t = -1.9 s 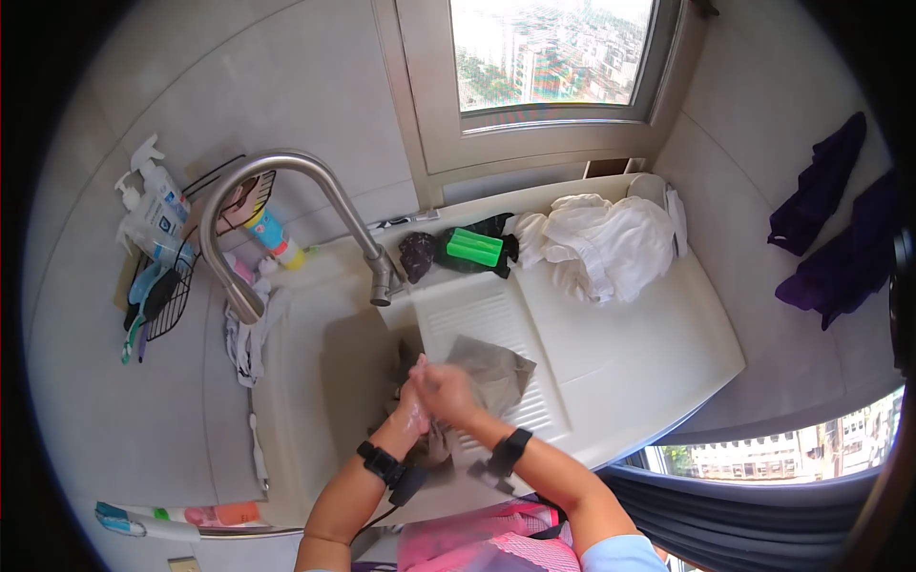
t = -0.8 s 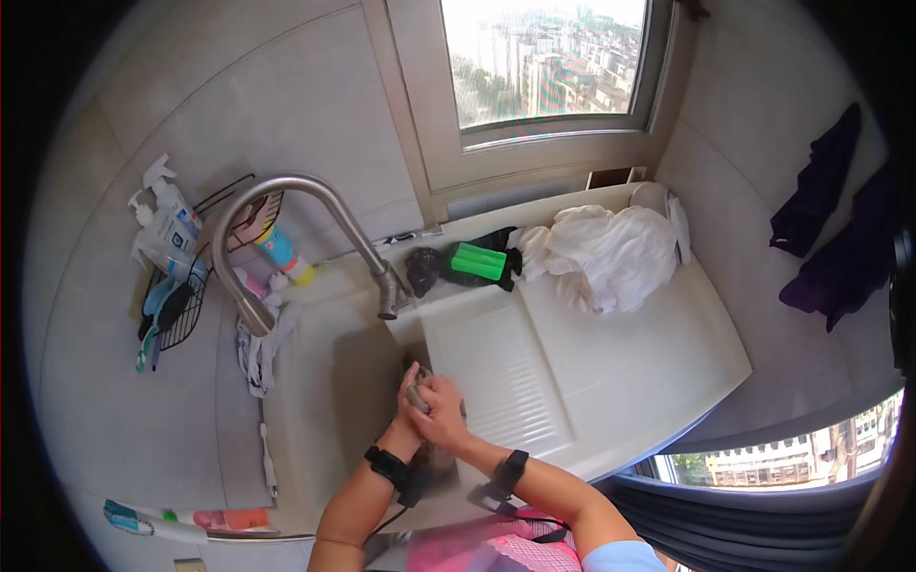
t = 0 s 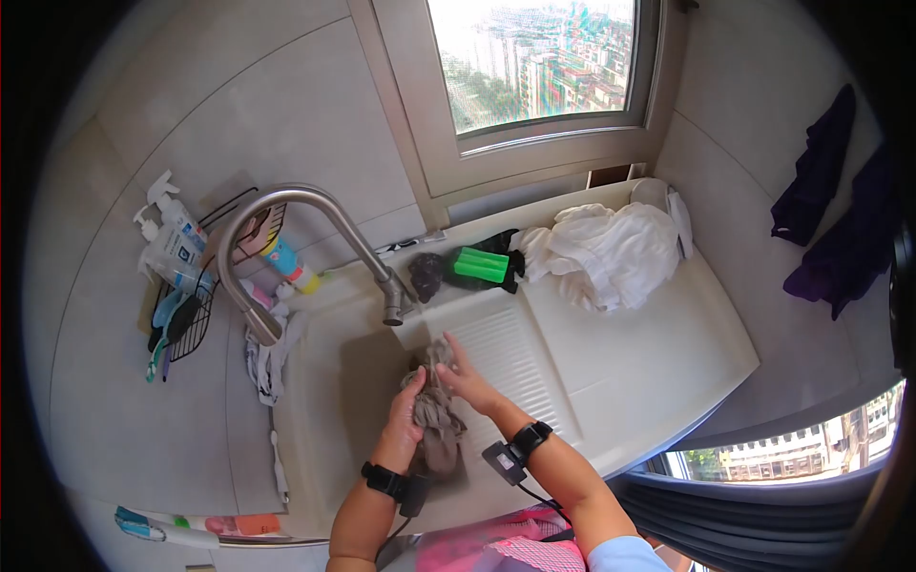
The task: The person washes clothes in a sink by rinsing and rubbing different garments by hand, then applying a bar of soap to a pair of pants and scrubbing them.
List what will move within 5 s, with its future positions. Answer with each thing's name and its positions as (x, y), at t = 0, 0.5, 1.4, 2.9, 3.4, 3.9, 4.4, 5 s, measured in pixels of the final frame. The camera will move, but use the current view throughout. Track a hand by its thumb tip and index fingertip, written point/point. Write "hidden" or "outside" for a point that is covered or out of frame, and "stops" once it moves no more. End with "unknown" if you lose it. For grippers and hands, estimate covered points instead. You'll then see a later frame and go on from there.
gray-brown pants: (435, 415) (443, 426) (440, 417) (436, 428) (433, 431) (433, 429) (407, 411) (510, 414)
left hand: (417, 369)/(435, 369) (430, 384)/(444, 383) (447, 403)/(444, 390) (447, 409)/(436, 405) (403, 426)/(410, 418) (396, 409)/(406, 405) (423, 386)/(433, 405) (423, 472)/(420, 445)
right hand: (437, 367)/(435, 355) (425, 367)/(434, 378) (467, 402)/(465, 376) (454, 388)/(456, 387) (498, 392)/(483, 387) (488, 370)/(485, 386) (406, 436)/(411, 427) (702, 325)/(696, 310)

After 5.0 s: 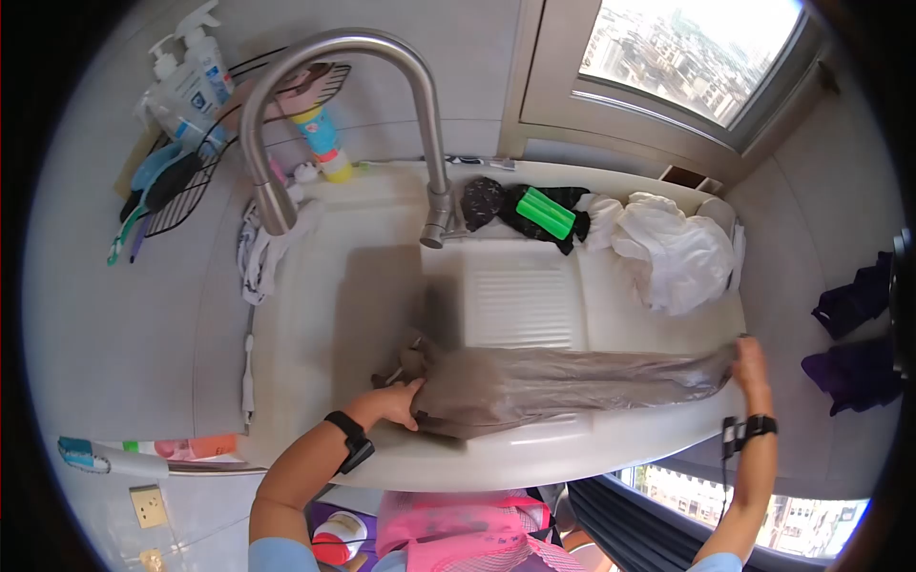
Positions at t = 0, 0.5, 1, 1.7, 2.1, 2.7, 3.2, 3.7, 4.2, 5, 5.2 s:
gray-brown pants: (530, 385) (499, 338) (515, 357) (506, 348) (499, 346) (502, 336) (512, 346) (532, 338) (510, 343) (527, 352) (519, 350)
left hand: (415, 422)/(416, 389) (357, 275)/(358, 262) (371, 401)/(380, 393) (389, 318)/(391, 308) (378, 335)/(385, 341) (552, 389)/(560, 355) (354, 383)/(355, 385) (460, 308)/(477, 310) (389, 375)/(397, 382) (401, 365)/(402, 370) (415, 364)/(413, 370)
right hand: (729, 362)/(730, 347) (649, 345)/(646, 344) (686, 361)/(679, 354) (594, 323)/(616, 292) (592, 321)/(611, 295) (568, 364)/(574, 330) (585, 357)/(596, 325) (485, 376)/(481, 343) (559, 365)/(567, 332) (634, 354)/(660, 330) (616, 338)/(652, 329)

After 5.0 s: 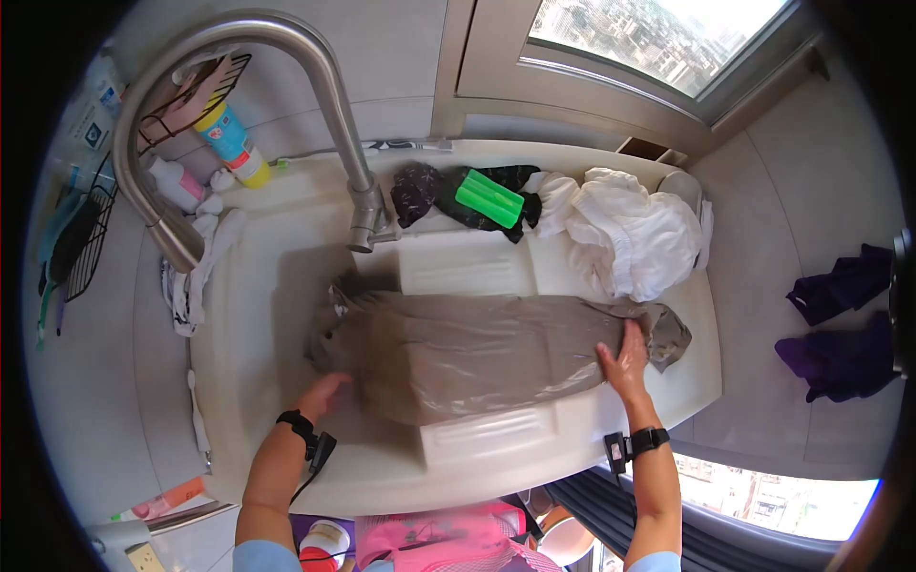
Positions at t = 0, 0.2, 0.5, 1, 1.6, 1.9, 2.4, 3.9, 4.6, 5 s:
gray-brown pants: (479, 353) (470, 353) (440, 350) (445, 362) (401, 394) (429, 405) (424, 407) (367, 393) (258, 395) (338, 397)
left hand: (348, 377)/(350, 380) (362, 376)/(361, 381) (373, 368)/(372, 372) (381, 367)/(384, 366) (289, 439)/(263, 374) (309, 449)/(316, 433) (306, 460)/(317, 449) (370, 365)/(359, 338) (145, 406)/(146, 382) (233, 435)/(227, 425)
right hand: (597, 348)/(624, 320) (576, 334)/(616, 321) (511, 353)/(529, 345) (575, 326)/(565, 326) (653, 328)/(635, 326) (646, 354)/(632, 349) (641, 363)/(628, 356) (375, 465)/(365, 441) (353, 341)/(344, 318) (541, 264)/(518, 245)

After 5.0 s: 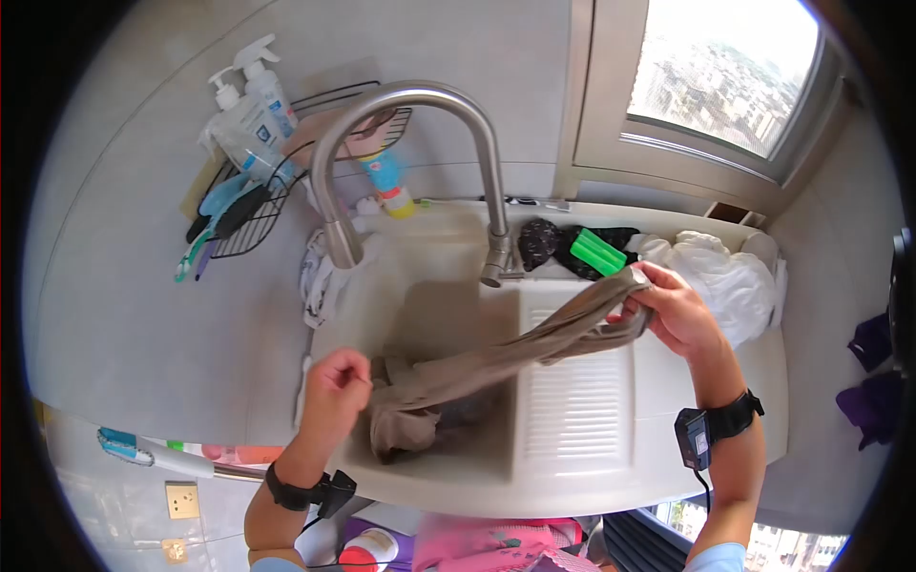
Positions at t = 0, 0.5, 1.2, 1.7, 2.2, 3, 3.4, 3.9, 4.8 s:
gray-brown pants: (479, 369) (564, 370) (586, 367) (659, 345) (623, 391) (569, 400) (554, 396) (565, 400) (556, 409)
green soap bar: (598, 253) (598, 253) (598, 253) (598, 253) (598, 253) (594, 250) (589, 253) (608, 380) (506, 375)
left hand: (371, 392)/(370, 381) (472, 368)/(478, 346) (503, 398)/(501, 386) (445, 341)/(444, 343) (590, 453)/(585, 456) (470, 385)/(461, 387) (427, 418)/(435, 406) (443, 459)/(449, 440) (468, 398)/(471, 389)
right hand: (633, 292)/(619, 279) (733, 372)/(736, 366) (746, 381)/(752, 376) (812, 311)/(809, 308) (783, 383)/(784, 379) (597, 269)/(610, 237) (586, 271)/(598, 227) (605, 402)/(617, 358) (515, 398)/(497, 369)

